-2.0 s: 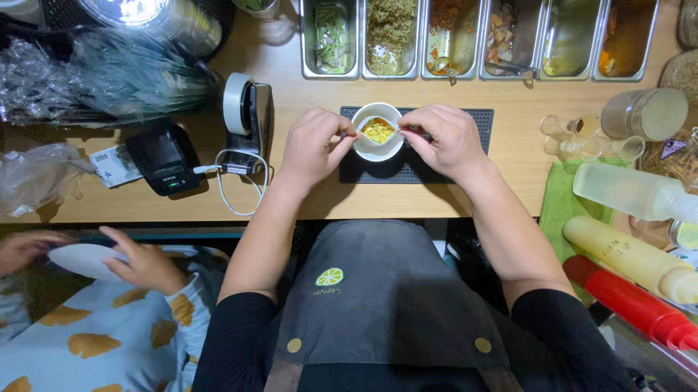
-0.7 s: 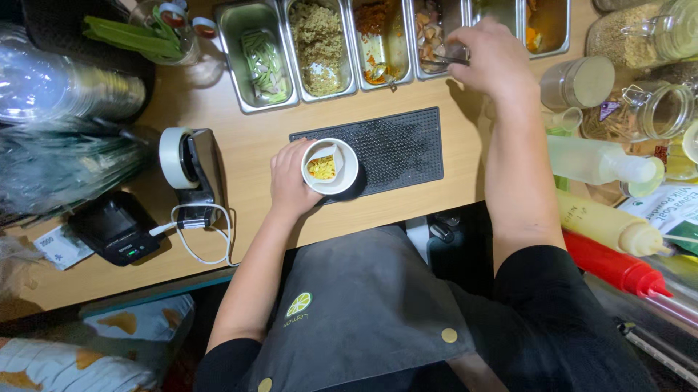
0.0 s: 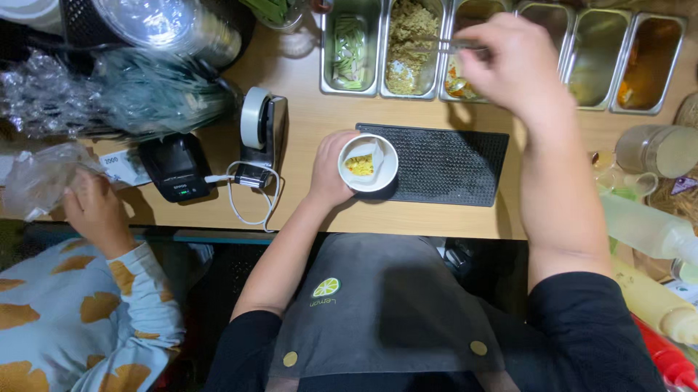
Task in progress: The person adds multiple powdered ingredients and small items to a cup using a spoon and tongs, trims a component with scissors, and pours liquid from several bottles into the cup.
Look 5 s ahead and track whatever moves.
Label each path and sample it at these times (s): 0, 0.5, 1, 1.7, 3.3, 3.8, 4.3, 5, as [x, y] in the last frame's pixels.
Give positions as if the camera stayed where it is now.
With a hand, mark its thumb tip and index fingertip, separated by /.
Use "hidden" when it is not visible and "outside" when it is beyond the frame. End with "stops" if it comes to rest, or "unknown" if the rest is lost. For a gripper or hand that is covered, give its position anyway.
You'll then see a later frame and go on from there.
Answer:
white paper cup: [368, 162] [332, 148] [334, 146] [334, 145] [418, 160] [423, 162] stops
white drawstring filter bag: [363, 161] [332, 146] [335, 146] [333, 145] [409, 157] [412, 160] stops
small metal tongs: [445, 45] [341, 57] [347, 62] [358, 73] hidden hidden outside [472, 175]
green leaf pieces: hidden hidden hidden [322, 78] [401, 156] [401, 160] [407, 152] hidden
orange turmeric slice: hidden hidden hidden hidden hidden hidden [684, 19] [426, 163]
left hand: [372, 171]/[357, 136] [345, 158]/[321, 127] [344, 157]/[321, 125] [344, 155]/[319, 124] [415, 174]/[406, 140] [420, 177]/[411, 144] [425, 172]/[413, 135] [419, 180]/[409, 134]
right hand: [470, 58]/[469, 43] [353, 68]/[355, 52] [350, 72]/[356, 58] [378, 78]/[376, 68] unknown

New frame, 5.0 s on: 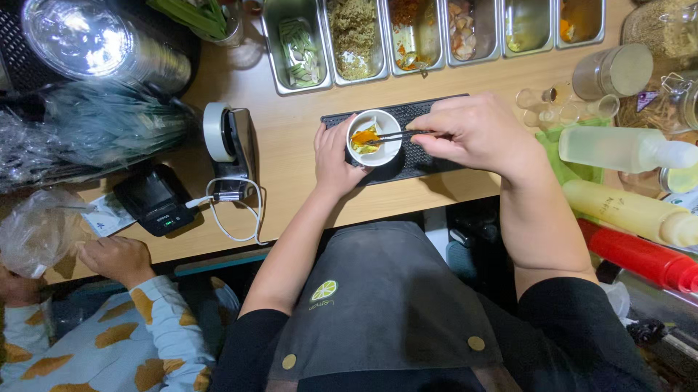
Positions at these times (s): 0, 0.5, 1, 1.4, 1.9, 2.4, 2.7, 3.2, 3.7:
white drawstring filter bag: [368, 137] [369, 137] [367, 138] [364, 143] [379, 128] stops
small metal tongs: [400, 135] [385, 130] [383, 129] [402, 127] outside hidden hidden hidden outside
orange turmeric slice: [364, 136] [365, 140] [366, 136] [362, 143] [379, 130] stops
left hand: [378, 159]/[355, 116] [380, 160]/[356, 117] [380, 162]/[355, 119] [379, 165]/[353, 122] [371, 162]/[352, 148] [375, 155]/[364, 148] [376, 152]/[364, 147] [377, 150]/[364, 146] [385, 147]/[371, 142]
right hand: [419, 141]/[415, 128] [403, 135]/[403, 124] [393, 135]/[404, 124] [416, 133]/[415, 117] outside outside/[592, 13] [573, 3]/outside outside [533, 33]/[533, 18]

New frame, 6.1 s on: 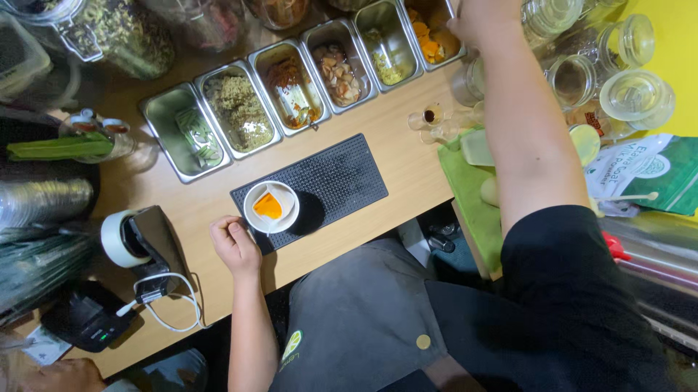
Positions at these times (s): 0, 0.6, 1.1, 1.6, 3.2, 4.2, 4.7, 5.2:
small metal tongs: hidden hidden hidden hidden [336, 109] [280, 195] [316, 161] [359, 121]
orange turmeric slice: hidden hidden hidden hidden [264, 152] [251, 221] [259, 220] [259, 220]
left hand: [233, 223]/[236, 221] [238, 218]/[239, 219] [240, 216]/[238, 218] [242, 223]/[242, 225] [238, 221]/[237, 221] [270, 224]/[256, 227] [269, 224]/[264, 228] [271, 231]/[271, 234]
right hand: [452, 24]/[461, 16] [427, 24]/[434, 16] [438, 12]/[443, 3] [441, 25]/[443, 14] [323, 118]/[320, 105] [276, 201]/[275, 197] unknown

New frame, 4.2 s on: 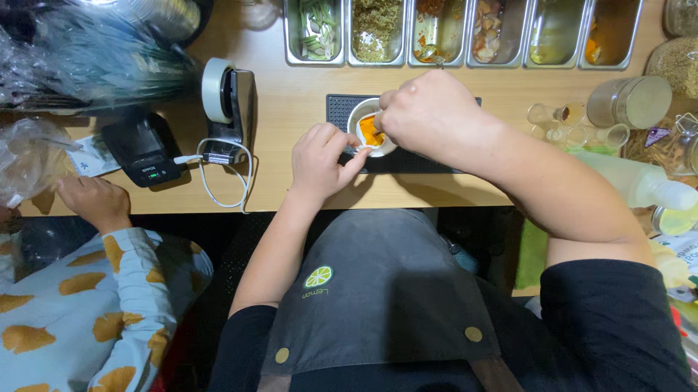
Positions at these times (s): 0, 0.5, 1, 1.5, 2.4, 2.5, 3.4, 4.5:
white paper cup: [370, 127] [370, 127] [370, 127] [370, 127] [370, 127] [370, 127] [370, 127] [342, 135]
white drawstring filter bag: [370, 130] [370, 130] [370, 130] [371, 124] [378, 144] [375, 144] [373, 146] [341, 139]
small metal tongs: [378, 126] [439, 105] [512, 78] [604, 45] stops
orange turmeric slice: [374, 134] [386, 136] [386, 136] [386, 136] [386, 136] [386, 136] [386, 136] [352, 143]
left hand: [367, 149]/[353, 145] [362, 149]/[354, 151] [360, 157]/[357, 160] [371, 176]/[368, 177] [368, 124]/[382, 117] [367, 130]/[373, 122] [355, 146]/[352, 140] [361, 166]/[330, 102]

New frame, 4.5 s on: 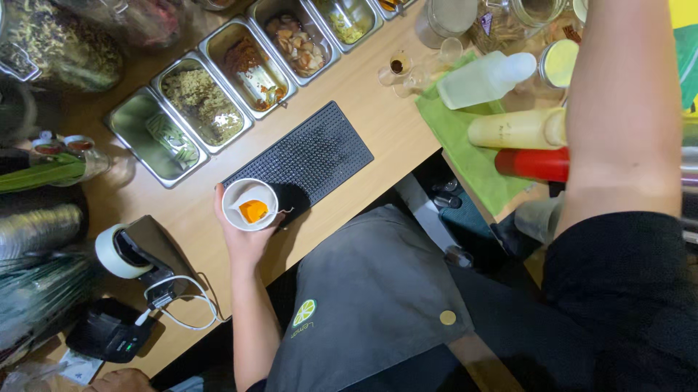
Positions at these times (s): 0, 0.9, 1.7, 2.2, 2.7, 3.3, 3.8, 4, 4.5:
white paper cup: [250, 205] [254, 189] [254, 189] [257, 186] [247, 192] stops
white drawstring filter bag: [251, 208] [257, 190] stops
orange turmeric slice: [253, 210] [256, 195] stops
thin dried wood shavings: hidden hidden hidden hidden [270, 163] [241, 206] [237, 206] [238, 207] [248, 199]
left hand: [282, 218]/[222, 187] [285, 189]/[242, 175] [287, 189]/[245, 176] [288, 188]/[245, 171] [278, 220]/[216, 198] [246, 213]/[237, 208] [245, 218]/[235, 218] [248, 219]/[236, 224] [261, 211]/[250, 212]
right hand: [506, 23]/[504, 10] [542, 11]/[545, 8] [542, 5]/outside outside [276, 169]/[270, 160] [251, 207]/[249, 197] [249, 205]/[244, 197] [249, 208]/[249, 199] [257, 200]/[260, 190]

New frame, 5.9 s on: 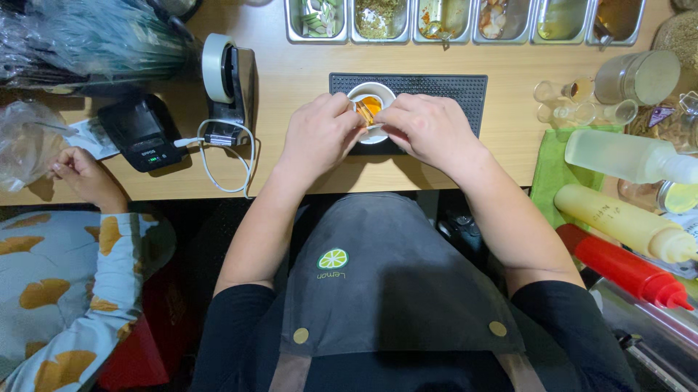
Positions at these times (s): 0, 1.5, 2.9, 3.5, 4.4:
white drawstring filter bag: [370, 108] [369, 105] [375, 96] [383, 95] [375, 101]
left hand: [364, 131]/[353, 126] [380, 135]/[380, 125] [355, 92]/[367, 90] [380, 117]/[383, 113] [367, 102]/[367, 99]
right hand: [383, 132]/[380, 121] [393, 147]/[387, 149] [402, 102]/[399, 94] [411, 119]/[401, 111] [391, 125]/[378, 116]

